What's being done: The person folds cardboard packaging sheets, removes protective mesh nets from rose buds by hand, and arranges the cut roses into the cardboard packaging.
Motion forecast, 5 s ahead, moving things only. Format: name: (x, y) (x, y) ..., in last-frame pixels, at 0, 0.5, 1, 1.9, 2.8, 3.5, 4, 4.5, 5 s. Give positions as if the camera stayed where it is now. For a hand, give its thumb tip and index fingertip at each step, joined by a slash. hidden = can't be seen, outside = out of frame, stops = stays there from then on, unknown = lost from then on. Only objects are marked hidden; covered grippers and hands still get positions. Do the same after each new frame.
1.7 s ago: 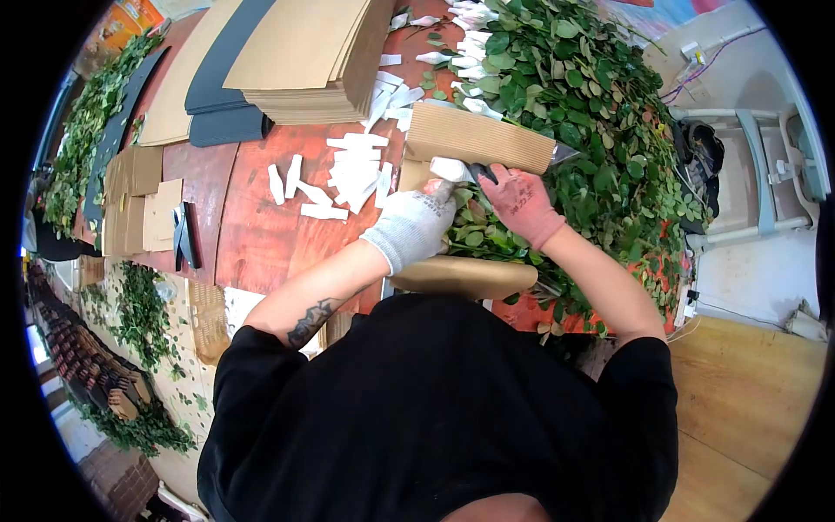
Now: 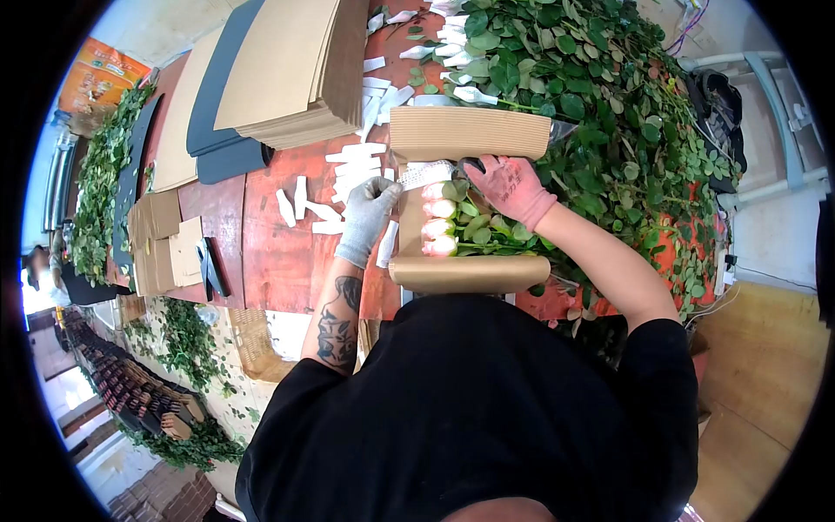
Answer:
white mesh bud net: (424, 175) (340, 176) hidden hidden hidden hidden hidden hidden hidden
left hand: (399, 184)/(396, 193) (338, 172)/(342, 178) (445, 222)/(448, 206) (460, 244)/(441, 229) (421, 187)/(422, 186) (429, 183)/(418, 185) (333, 207)/(327, 194) (324, 210)/(322, 199) (353, 207)/(362, 189)
right hand: (482, 179)/(468, 162) (477, 180)/(463, 168) (487, 187)/(470, 172) (466, 195)/(464, 179) (461, 196)/(460, 184) (459, 196)/(460, 182) (459, 195)/(461, 184) (486, 203)/(478, 178) (466, 194)/(461, 173)

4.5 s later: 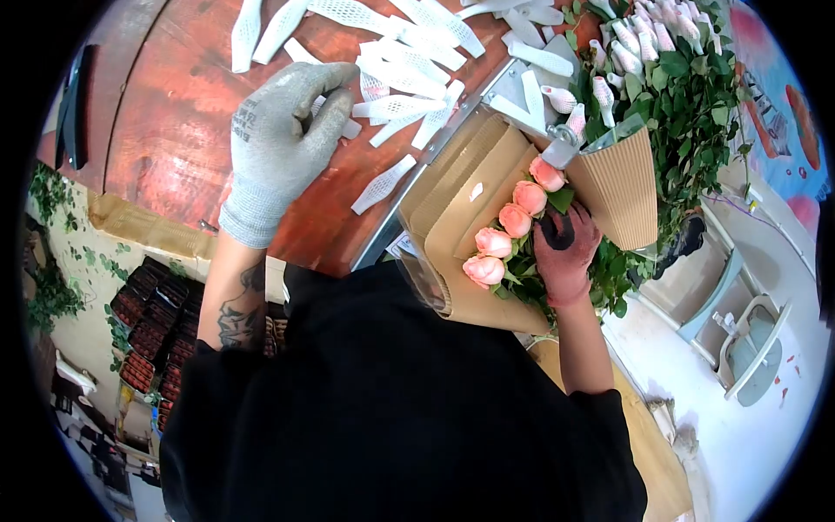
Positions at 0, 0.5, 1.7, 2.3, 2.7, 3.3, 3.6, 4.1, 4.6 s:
left hand: (341, 95)/(351, 69) (462, 194)/(507, 182) (505, 177)/(500, 161) (512, 212)/(549, 217) (513, 212)/(542, 220) (512, 224)/(533, 221) (514, 242)/(532, 216) (506, 222)/(544, 223) (517, 321)/(545, 267)
right hand: (533, 224)/(554, 202) (541, 220)/(560, 200) (539, 227)/(556, 219) (546, 254)/(558, 234) (523, 251)/(535, 231) (505, 270)/(523, 254) (513, 288)/(531, 266) (508, 291)/(515, 265) (555, 246)/(569, 236)

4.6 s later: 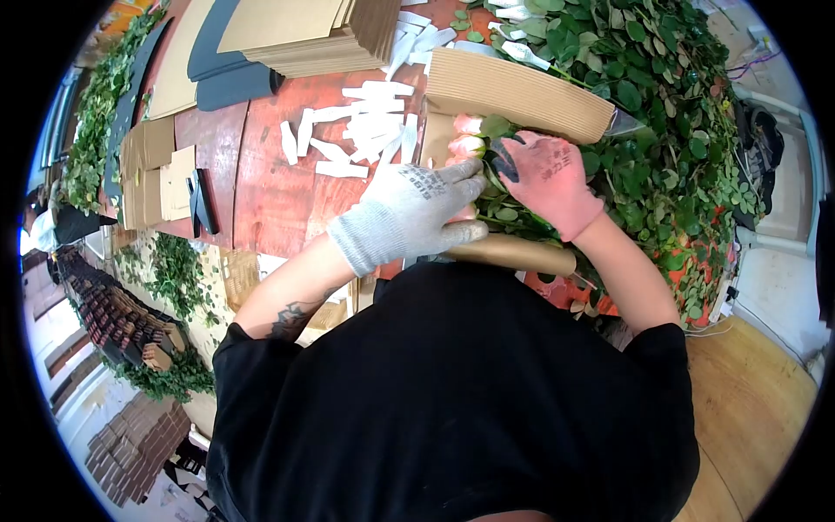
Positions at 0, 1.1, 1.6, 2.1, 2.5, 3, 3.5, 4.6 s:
corrugated cardboard divider sheet: (144, 163) (144, 163) (159, 122) (598, 206) (579, 207) (441, 235) (459, 263) (493, 180)
small cardboard piece: (177, 183) (181, 173) (169, 148) (221, 156) (293, 171) (432, 208) (276, 230) (276, 230)
left hand: (470, 228)/(477, 178) (185, 192)/(179, 198) (159, 157)/(160, 157) (421, 184)/(428, 135) (431, 202)/(445, 136) (404, 222)/(411, 177) (411, 298)/(419, 274) (451, 142)/(433, 92)
right hand: (504, 168)/(511, 154) (548, 231)/(557, 204) (540, 245)/(536, 201) (618, 221)/(610, 209) (611, 216)/(599, 204) (503, 240)/(502, 201) (503, 286)/(513, 233) (502, 208)/(487, 164)

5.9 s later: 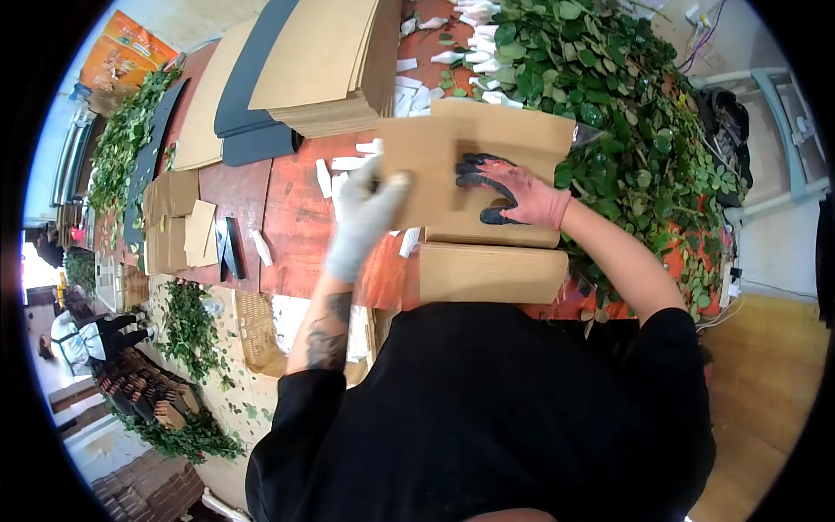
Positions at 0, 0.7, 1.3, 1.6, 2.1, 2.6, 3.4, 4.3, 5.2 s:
small cardboard piece: (419, 170) (481, 160) (477, 197) (474, 191) (467, 198) stops
black plier stapler: (228, 248) (228, 248) (228, 248) (228, 248) (222, 244) (260, 219) (382, 129) (293, 227) (293, 233)
left hand: (396, 176)/(396, 165) (444, 165)/(437, 181) (442, 166)/(431, 179) (486, 266)/(480, 226) (233, 247)/(221, 255) (259, 233)/(255, 205) (375, 144)/(352, 108) (313, 225)/(304, 192) (479, 262)/(471, 228)
right hand: (493, 209)/(473, 176) (502, 162)/(497, 161) (497, 190)/(508, 196) (496, 190)/(506, 178) (486, 201)/(476, 177) (486, 205)/(477, 181) (483, 207)/(477, 185) (489, 210)/(481, 186) (506, 209)/(474, 193)

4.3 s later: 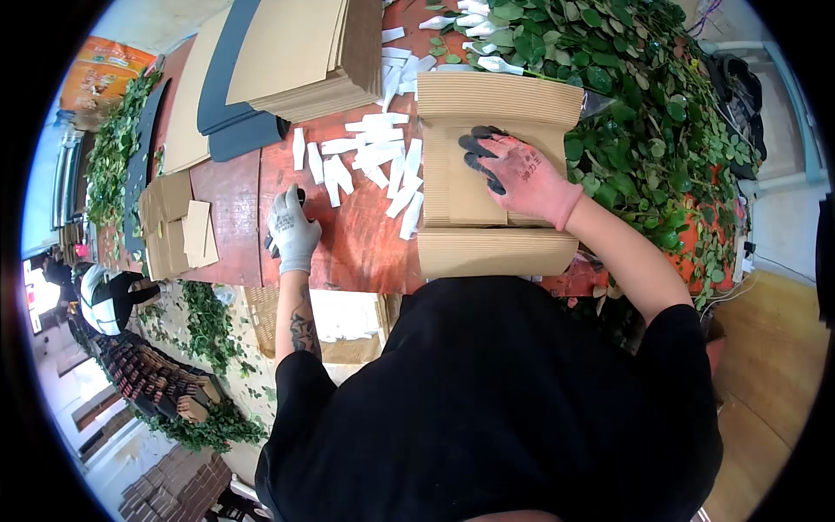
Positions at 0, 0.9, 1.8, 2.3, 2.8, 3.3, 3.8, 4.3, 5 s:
bunch of net-capped roses: hidden hidden hidden outside outside outside (564, 24) (557, 24) hidden
left hand: (307, 215)/(295, 182) (482, 250)/(471, 213) (483, 248)/(477, 214) (484, 241)/(474, 213) (477, 31)/outside outside (531, 15)/(520, 5) outside outside
right hand: (491, 189)/(481, 162) (509, 189)/(473, 173) (502, 209)/(485, 175) (561, 7)/outside (583, 3)/outside (623, 34)/(618, 11) (610, 42)/(609, 18) (593, 18)/outside outside

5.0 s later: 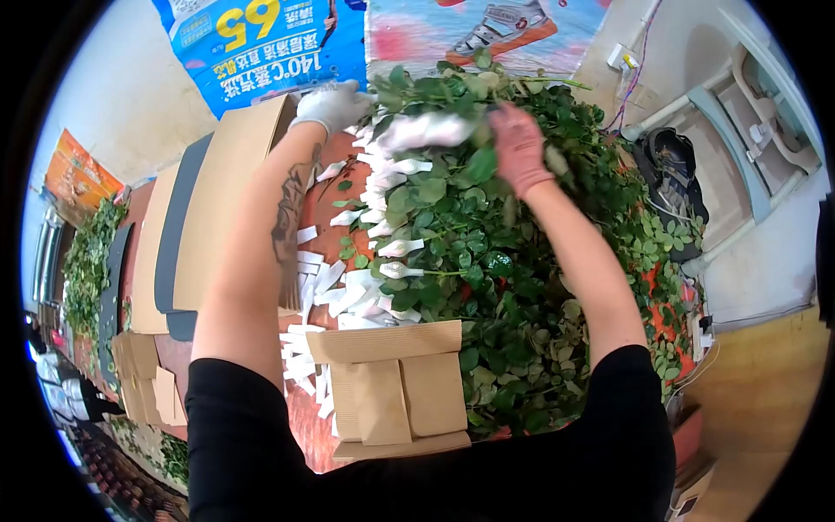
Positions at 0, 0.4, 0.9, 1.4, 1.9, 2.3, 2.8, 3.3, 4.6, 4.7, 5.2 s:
bunch of net-capped roses: (483, 133) (565, 100) (567, 125) (543, 135) (726, 109) hidden hidden (673, 293) (441, 182) stops
single net-capped rose: hidden hidden hidden hidden hidden hidden hidden hidden (447, 174) (449, 165) (448, 214)
left hand: (367, 101)/(352, 94) (478, 175)/(469, 160) (588, 131)/(571, 98) (532, 149)/(526, 114) (424, 185)/(419, 174) (429, 209)/(422, 180) (377, 450)/(390, 410) (370, 472)/(374, 438) (375, 462)/(372, 426) stops
right hand: (492, 138)/(494, 118) (589, 102)/(602, 81) (572, 138)/(599, 100) (545, 138)/(554, 89) (754, 94)/(747, 88) unknown

